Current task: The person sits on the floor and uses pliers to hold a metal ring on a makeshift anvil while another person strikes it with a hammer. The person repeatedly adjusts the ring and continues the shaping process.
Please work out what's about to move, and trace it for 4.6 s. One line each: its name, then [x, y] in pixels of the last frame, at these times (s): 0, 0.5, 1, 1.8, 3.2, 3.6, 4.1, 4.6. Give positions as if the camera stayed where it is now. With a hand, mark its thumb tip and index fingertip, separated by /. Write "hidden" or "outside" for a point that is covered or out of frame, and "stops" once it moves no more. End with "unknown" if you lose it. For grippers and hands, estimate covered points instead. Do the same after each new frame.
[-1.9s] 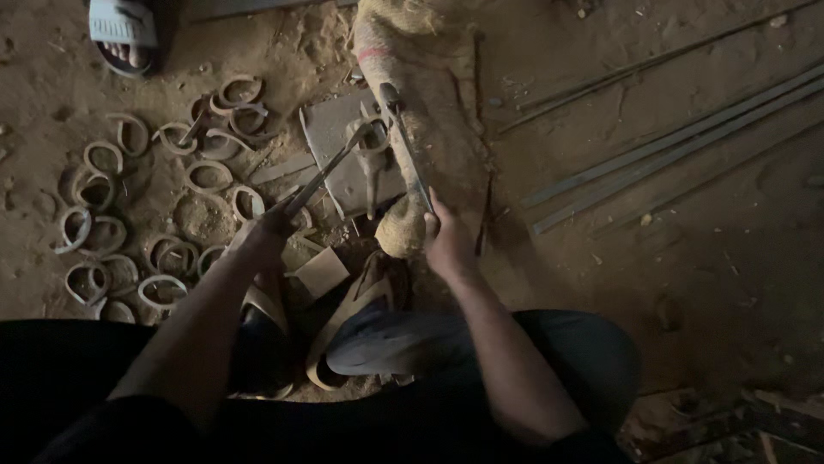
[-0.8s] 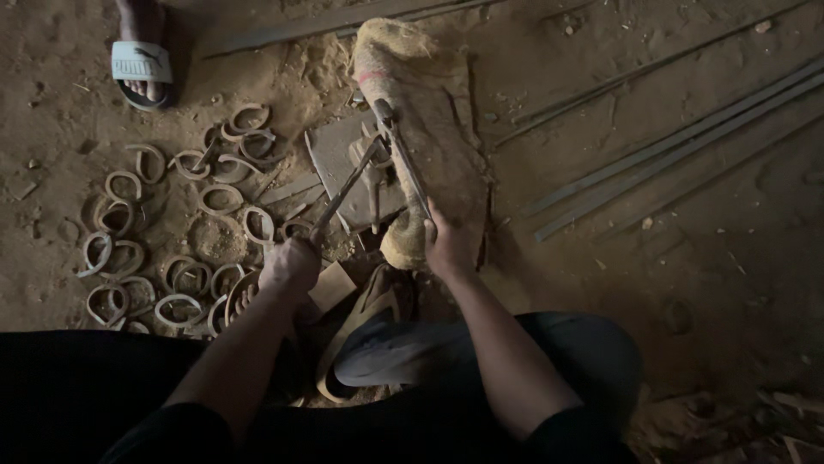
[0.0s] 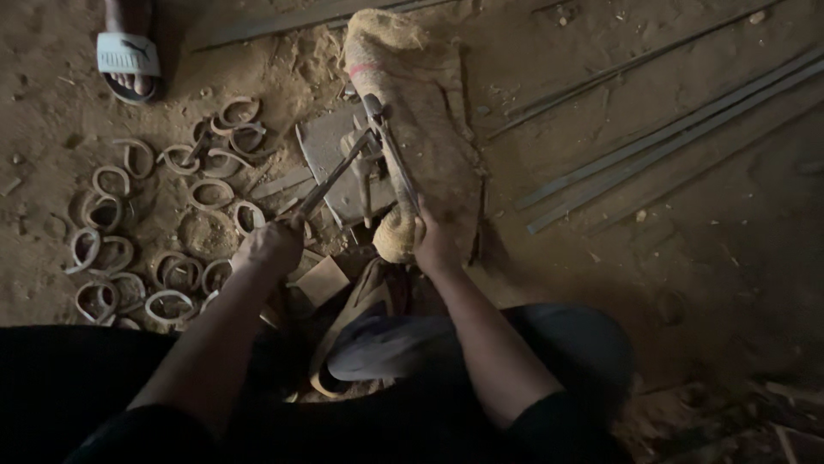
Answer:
right hand: [417, 220]/[421, 198] [418, 215]/[422, 192] [417, 212]/[422, 188] [417, 211]/[422, 184] [413, 214]/[418, 182] [424, 207]/[426, 182] [421, 217]/[423, 191] [418, 215]/[421, 189]

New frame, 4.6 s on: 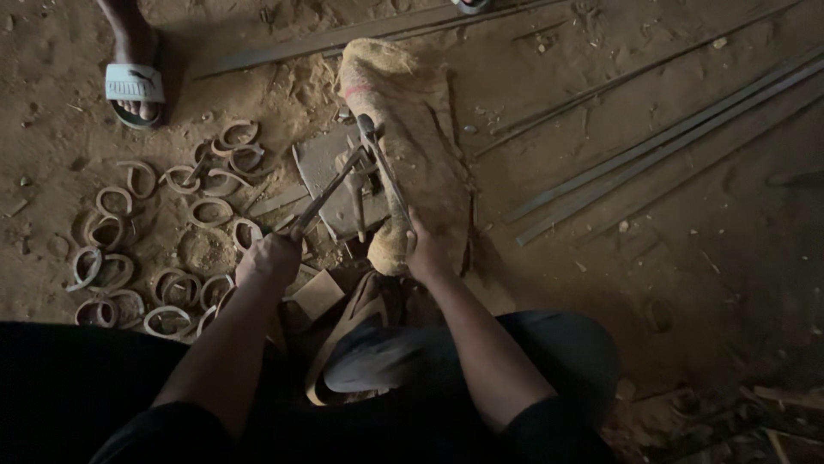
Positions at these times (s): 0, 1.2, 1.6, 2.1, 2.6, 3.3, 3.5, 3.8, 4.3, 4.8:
long-handled metal punch: [389, 174] [388, 168] [384, 171] [392, 172] [414, 203] [391, 164] [389, 175] [384, 170] [383, 170] [389, 166]
right hand: [409, 232]/[411, 207] [412, 224]/[412, 200] [408, 229]/[410, 205] [414, 223]/[417, 198] [428, 251]/[433, 231] [415, 224]/[417, 197] [410, 227]/[410, 200] stops

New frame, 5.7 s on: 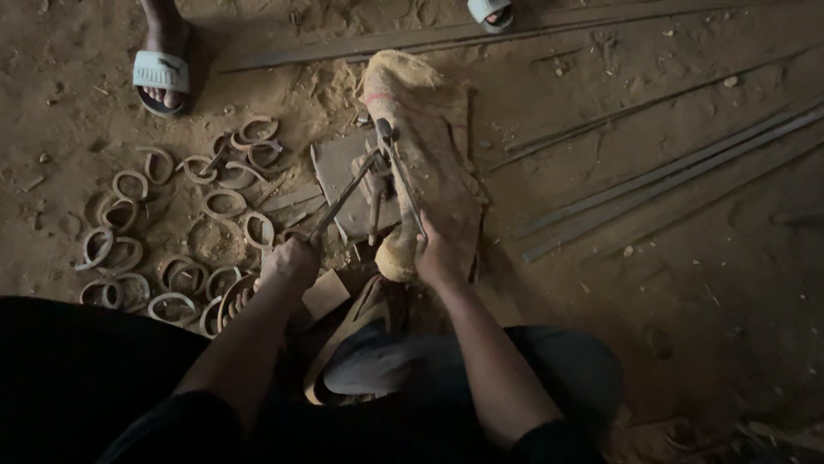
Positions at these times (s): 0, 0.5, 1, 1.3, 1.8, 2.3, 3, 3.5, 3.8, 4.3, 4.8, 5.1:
long metal tongs: [344, 197] [352, 195] [342, 192] [339, 192] [343, 191] [344, 190] [342, 182] [346, 199] [335, 206] [302, 179] [306, 184] [306, 175]
long-handled metal punch: [403, 179] [434, 176] [447, 178] [442, 163] [434, 167] [439, 170] [415, 133] stops
metal ring: [379, 157] [388, 153] [382, 151] [380, 153] [383, 156] [385, 152] [409, 146] [423, 161] [407, 168] [369, 153] stops
burlap sack: [425, 161] [425, 161] [425, 161] [425, 161] [425, 161] [425, 161] [425, 161] [425, 161] [425, 161] [417, 138] [410, 149] [405, 144]
left hand: [318, 234]/[304, 254] [319, 239]/[307, 259] [312, 227]/[298, 246] [311, 224]/[289, 242] [312, 223]/[293, 247] [315, 225]/[301, 246] [301, 228]/[295, 219] [293, 236]/[299, 209] [287, 243]/[277, 245] [259, 196]/[245, 204] [265, 198]/[247, 213] [257, 193]/[227, 201]
right hand: [419, 234]/[422, 208] [422, 222]/[424, 196] [432, 228]/[433, 202] [432, 219]/[434, 196] [428, 230]/[430, 204] [431, 225]/[436, 204] [439, 176]/[434, 173] [423, 175]/[432, 160] [423, 166]/[426, 159] [429, 184]/[431, 147] [394, 213]/[394, 180] [402, 196]/[394, 166]

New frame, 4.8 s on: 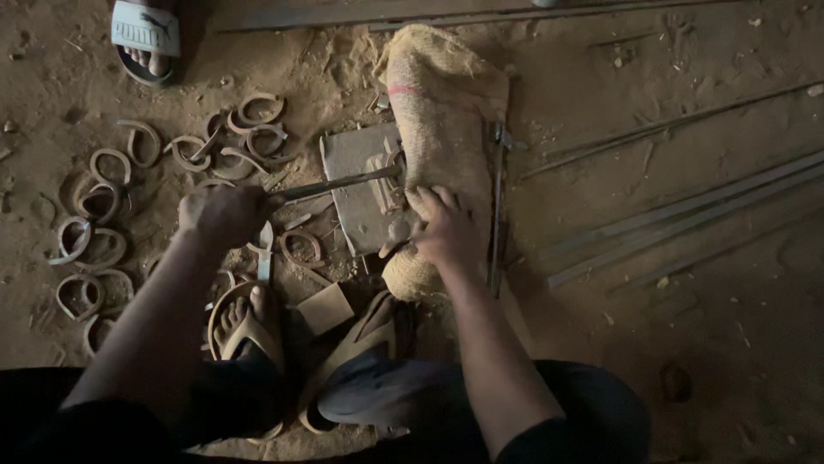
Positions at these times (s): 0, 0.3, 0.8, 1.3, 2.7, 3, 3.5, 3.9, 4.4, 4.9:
long metal tongs: [330, 186] [329, 174] [325, 177] [326, 173] [319, 180] [328, 184] [340, 199] stops
long-handled metal punch: [497, 204] [497, 204] [497, 204] [497, 204] [497, 204] [497, 204] [497, 204] [497, 204] [517, 217] [517, 232]
metal ring: [399, 168] [399, 160] [394, 162] [398, 160] [382, 151] [393, 145] [398, 153] hidden hidden hidden
burlap sack: [445, 155] [442, 150] [439, 147] [441, 151] [426, 131] [442, 126] [442, 146] [443, 171] stops
left hand: [285, 200]/[263, 212] [276, 192]/[242, 196] [269, 201]/[274, 187] [280, 182]/[244, 200] [281, 202]/[266, 219] [287, 215]/[276, 227] [311, 227]/[297, 243] [311, 228]/[285, 243] [316, 223]/[290, 234] [320, 220]/[291, 233]
right hand: [422, 224]/[425, 188] [433, 208]/[428, 174] [416, 220]/[419, 179] [436, 207]/[426, 179] [380, 177]/[382, 114] [434, 154]/[442, 123] [436, 173]/[465, 130] [492, 187]/[515, 176] [488, 256]/[499, 253] [498, 242]/[514, 245]

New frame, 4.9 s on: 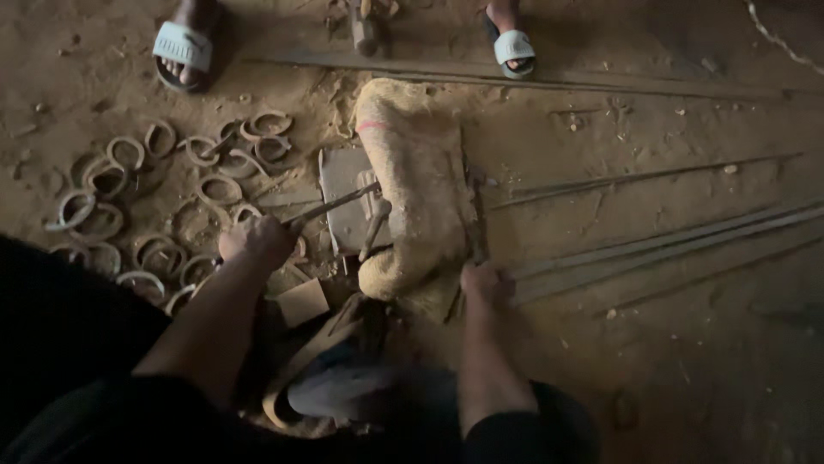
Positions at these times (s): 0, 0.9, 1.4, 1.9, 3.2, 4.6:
long-handled metal punch: [478, 226] [390, 209] [419, 200] [407, 197] stops
metal ring: hidden [369, 185] [389, 183] stops
right hand: [470, 264]/[484, 269] [410, 265]/[422, 264] [432, 262]/[434, 280] [419, 257]/[424, 274] stops

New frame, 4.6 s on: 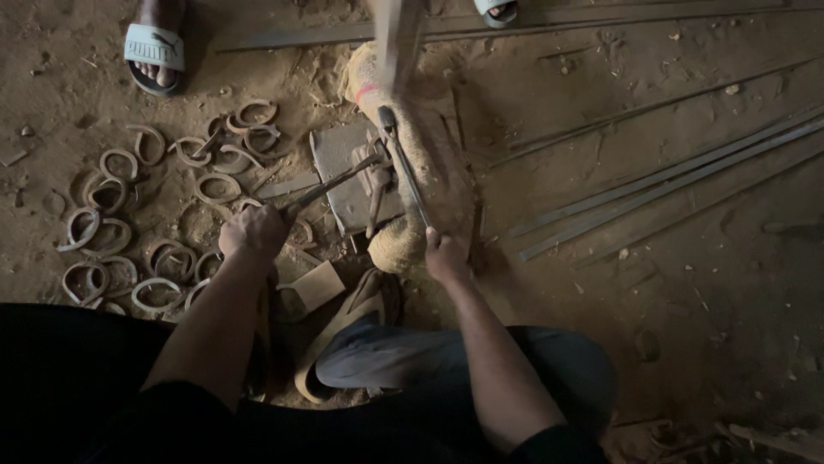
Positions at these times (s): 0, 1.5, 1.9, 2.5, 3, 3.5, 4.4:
left hand: [298, 203]/[273, 223] [305, 217]/[283, 239] [306, 218]/[284, 238] [306, 218]/[288, 233] stops
right hand: [430, 226]/[435, 240] [422, 228]/[426, 250] [425, 219]/[431, 217] [424, 226]/[430, 245] [423, 225]/[428, 244] [424, 228]/[427, 247] [417, 224]/[421, 242]

